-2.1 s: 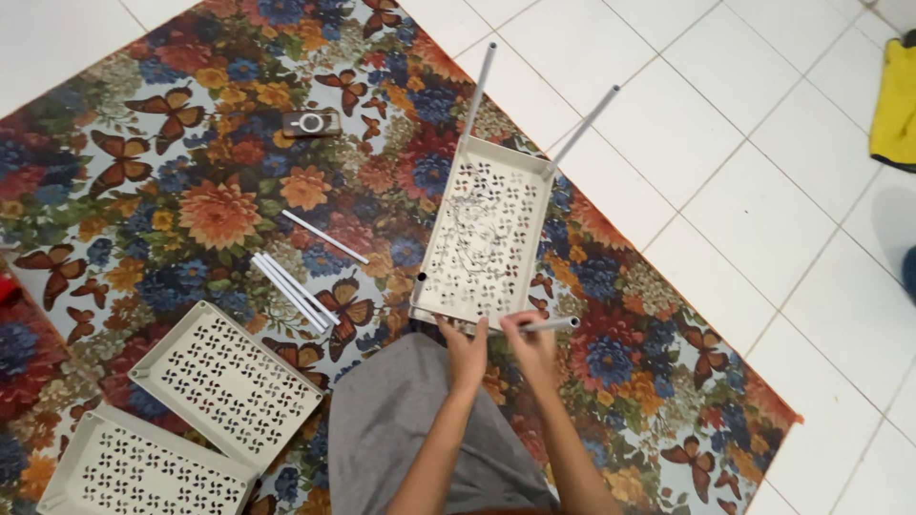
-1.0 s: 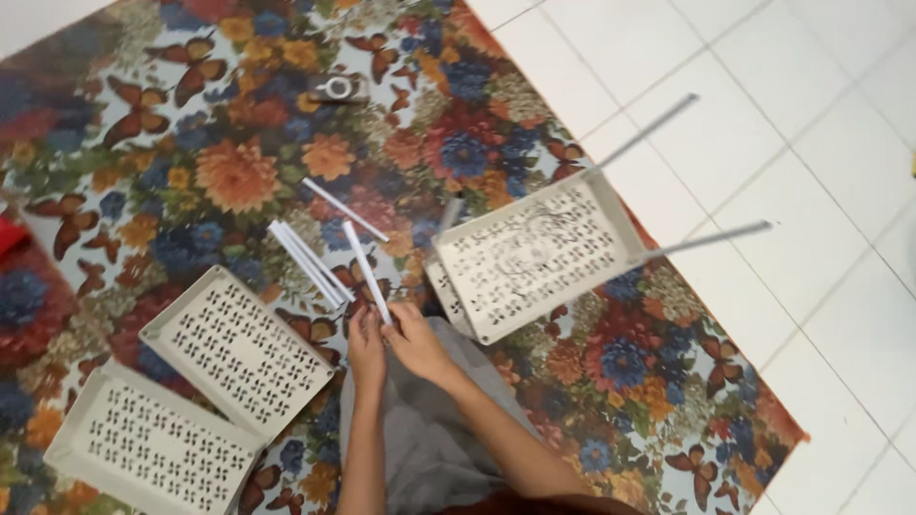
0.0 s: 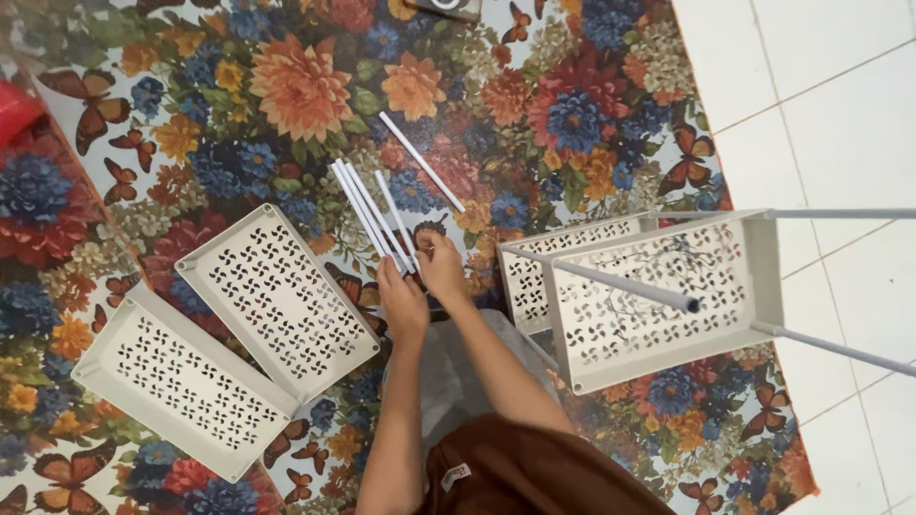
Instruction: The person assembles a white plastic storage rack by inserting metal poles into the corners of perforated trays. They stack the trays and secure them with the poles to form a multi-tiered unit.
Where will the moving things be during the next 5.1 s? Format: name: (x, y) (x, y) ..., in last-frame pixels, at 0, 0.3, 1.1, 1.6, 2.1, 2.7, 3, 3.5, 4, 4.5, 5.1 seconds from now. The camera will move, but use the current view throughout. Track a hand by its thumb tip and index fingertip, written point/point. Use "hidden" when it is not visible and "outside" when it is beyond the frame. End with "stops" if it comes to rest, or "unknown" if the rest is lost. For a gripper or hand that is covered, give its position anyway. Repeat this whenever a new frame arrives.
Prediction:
two-tier white plastic rack: (647, 298) (647, 298) (648, 318) (653, 320) (669, 337) (642, 312) (651, 291) (647, 307) (632, 298) (640, 314) (649, 304)
white metal pole: (842, 351) (842, 351) (842, 351) (842, 351) (842, 351) (842, 351) (842, 351) (754, 419) (619, 443) outside (506, 245)
white metal pole: (623, 283) (623, 283) (553, 367) (565, 383) (584, 408) (859, 158) stops
left hand: (407, 276)/(387, 254) (457, 272)/(453, 253) (531, 329)/(539, 303) (536, 330)/(542, 304) (546, 338)/(558, 313) (546, 312)/(485, 283) (587, 358)/(566, 318) (603, 363)/(562, 318) (578, 364)/(545, 316) (572, 358)/(561, 326) (458, 302)/(434, 280)
right hand: (417, 251)/(421, 235) (497, 287)/(504, 274) (517, 315)/(508, 340) (511, 331)/(512, 346) (518, 356)/(520, 341) (681, 321)/(687, 304) (616, 308)/(613, 293) (682, 377)/(697, 373) (581, 395)/(568, 409) (673, 514)/(633, 499) (486, 306)/(495, 279)

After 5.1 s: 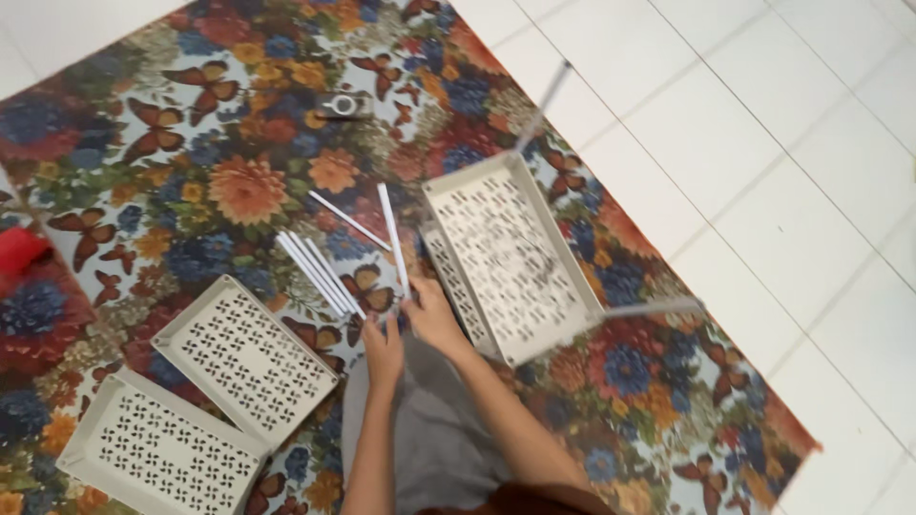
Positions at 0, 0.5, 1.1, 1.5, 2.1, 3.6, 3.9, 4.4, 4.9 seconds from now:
two-tier white plastic rack: (508, 260) (508, 260) (508, 260) (508, 260) (510, 245) (512, 242) (509, 232) stops
white metal pole: (394, 240) (358, 217) (349, 261) (339, 264) (339, 264) (339, 264) (339, 264) (339, 264) hidden
white metal pole: (651, 308) (651, 308) (651, 308) (651, 308) (651, 308) (549, 338) (587, 361) (402, 245) (360, 253)
thin white metal pole: (351, 220) (351, 220) (364, 242) (355, 258) (348, 252) stops
left hand: (391, 312)/(372, 306) (385, 332)/(378, 300) (379, 317)/(364, 293) (371, 312)/(348, 284) (527, 333)/(476, 296) (504, 328)/(490, 316) (486, 314)/(474, 304) (410, 304)/(403, 293) (371, 312)/(350, 295)
right hand: (404, 299)/(404, 276) (380, 249)/(387, 242) (381, 295)/(379, 279) (370, 276)/(370, 272) (554, 305)/(550, 296) (526, 331)/(523, 338) (549, 328)/(543, 352) (414, 299)/(411, 278) (372, 283)/(375, 272)

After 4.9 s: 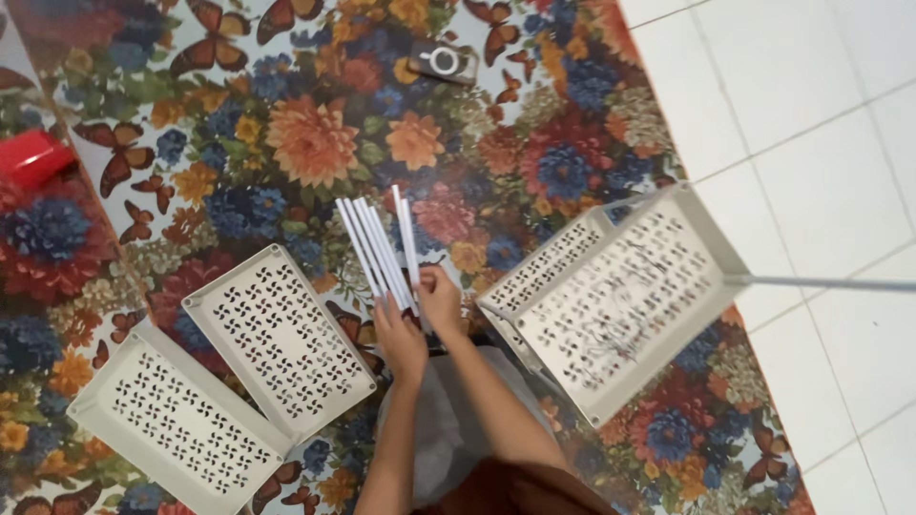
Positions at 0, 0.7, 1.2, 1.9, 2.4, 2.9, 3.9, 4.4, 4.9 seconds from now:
two-tier white plastic rack: (618, 303) (618, 303) (604, 293) (667, 344) (664, 340) (639, 328) (620, 332) (639, 330) (630, 328)
white metal pole: (830, 283) (830, 283) (830, 283) (830, 283) (830, 283) (830, 283) (647, 465) (667, 462) (631, 483)
left hand: (407, 317)/(388, 292) (399, 292)/(379, 268) (550, 384)/(514, 343) (549, 374)/(520, 330) (578, 388)/(545, 344) (575, 394)/(557, 354) (578, 394)/(550, 347) (586, 402)/(564, 357) (571, 399)/(549, 358)
right hand: (415, 282)/(420, 270) (425, 270)/(427, 253) (618, 372)/(609, 345) (595, 392)/(596, 385) (692, 405)/(703, 404) (647, 422)/(648, 411) (615, 420)/(600, 447) (622, 427)/(609, 449) (590, 442)/(578, 454)

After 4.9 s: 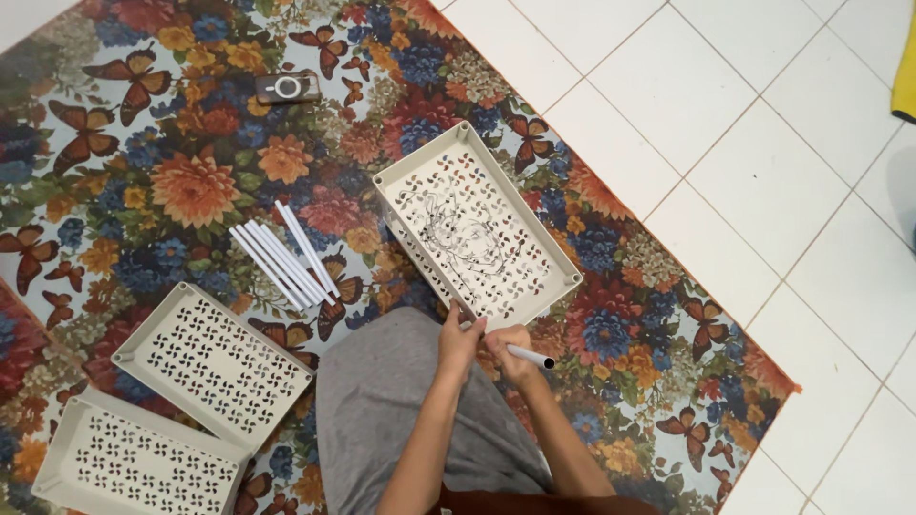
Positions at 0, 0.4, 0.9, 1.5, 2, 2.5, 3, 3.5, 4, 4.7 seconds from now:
two-tier white plastic rack: (475, 229) (471, 223) (467, 228) (444, 226) (444, 226) (444, 226) (444, 226) (482, 254) (508, 264) (506, 263)
white metal pole: (524, 353) (517, 346) (512, 357) (386, 200) (324, 226) (330, 241) (314, 255) stops
left hand: (484, 318)/(460, 294) (473, 300)/(456, 289) (462, 293)/(433, 279) (381, 275)/(354, 268) (335, 281)/(297, 280) (330, 280)/(289, 282) (373, 271)/(337, 260) (457, 310)/(460, 293) (405, 285)/(393, 268) (440, 282)/(442, 277)
right hand: (491, 339)/(494, 356) (489, 328)/(495, 345) (484, 343)/(484, 366) (390, 234)/(386, 235) (331, 258)/(336, 243) (346, 274)/(347, 256) (370, 257)/(370, 243) (485, 304)/(484, 300) (444, 309)/(448, 293) (450, 302)/(456, 282)

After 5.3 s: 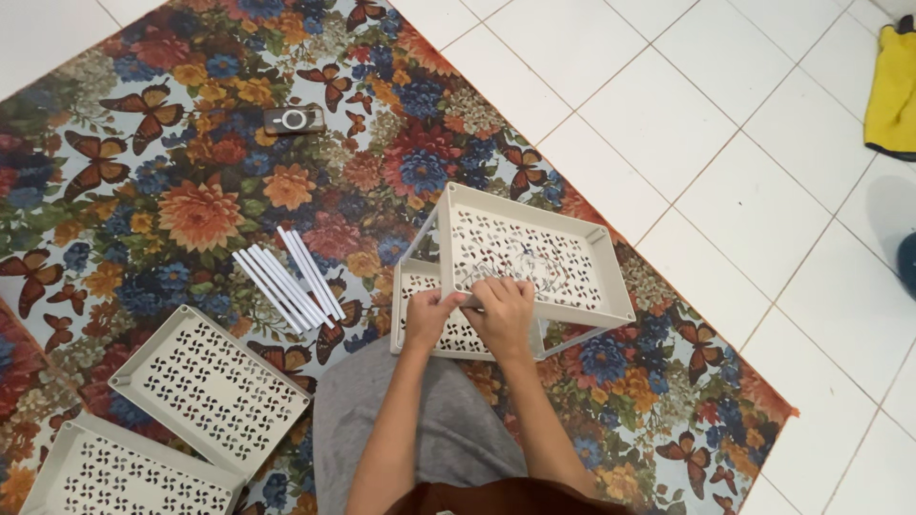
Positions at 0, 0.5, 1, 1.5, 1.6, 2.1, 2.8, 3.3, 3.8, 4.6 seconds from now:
two-tier white plastic rack: (518, 272) (464, 257) (466, 263) (523, 258) (519, 268) (502, 285) (479, 283) (481, 289) (503, 271) (506, 252)
left hand: (461, 296)/(455, 307) (373, 262)/(397, 280) (366, 264)/(358, 258) (503, 280)/(498, 267) (506, 271)/(485, 278) (472, 267)/(461, 286) (420, 234)/(416, 250) (448, 285)/(447, 270) (481, 260)/(463, 272) (446, 250)/(452, 287)
right hand: (459, 305)/(474, 295) (570, 282)/(587, 267) (564, 255)/(558, 265) (500, 303)/(504, 295) (489, 310)/(496, 303) (460, 316)/(465, 315) (433, 377)/(449, 377) (510, 271)/(533, 248) (529, 282)/(532, 276) (485, 327)/(501, 327)

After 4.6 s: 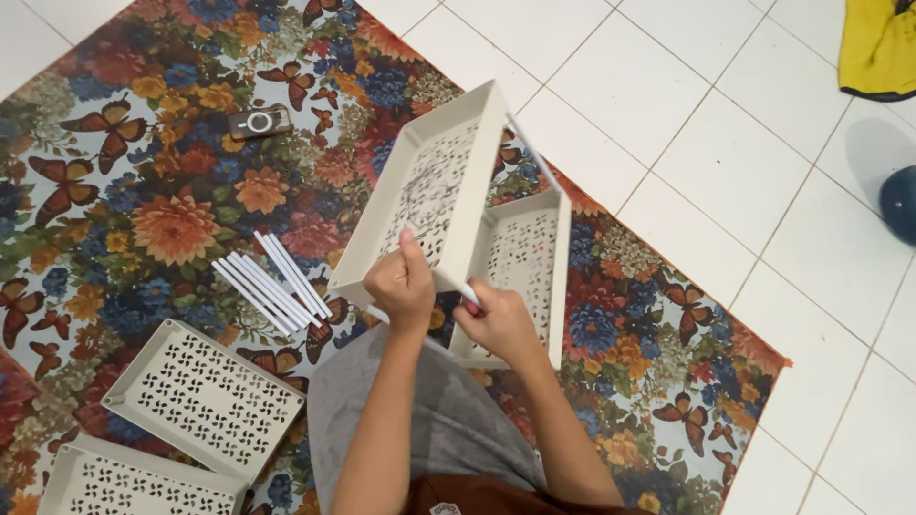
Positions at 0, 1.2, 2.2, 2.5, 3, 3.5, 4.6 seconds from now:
two-tier white plastic rack: (458, 229) (489, 214) (470, 246) (479, 261) (474, 259) (504, 270) (420, 251)
left hand: (407, 234)/(419, 270) (459, 286)/(439, 278) (506, 275)/(484, 252) (505, 247)/(473, 274) (482, 248)/(462, 284) (454, 254)/(453, 277) (372, 258)/(375, 287)
right hand: (459, 308)/(474, 306) (516, 245)/(540, 234) (524, 291)/(523, 283) (494, 296)/(497, 296) (483, 309)/(481, 321) (476, 336)/(478, 366) (505, 253)/(521, 230)

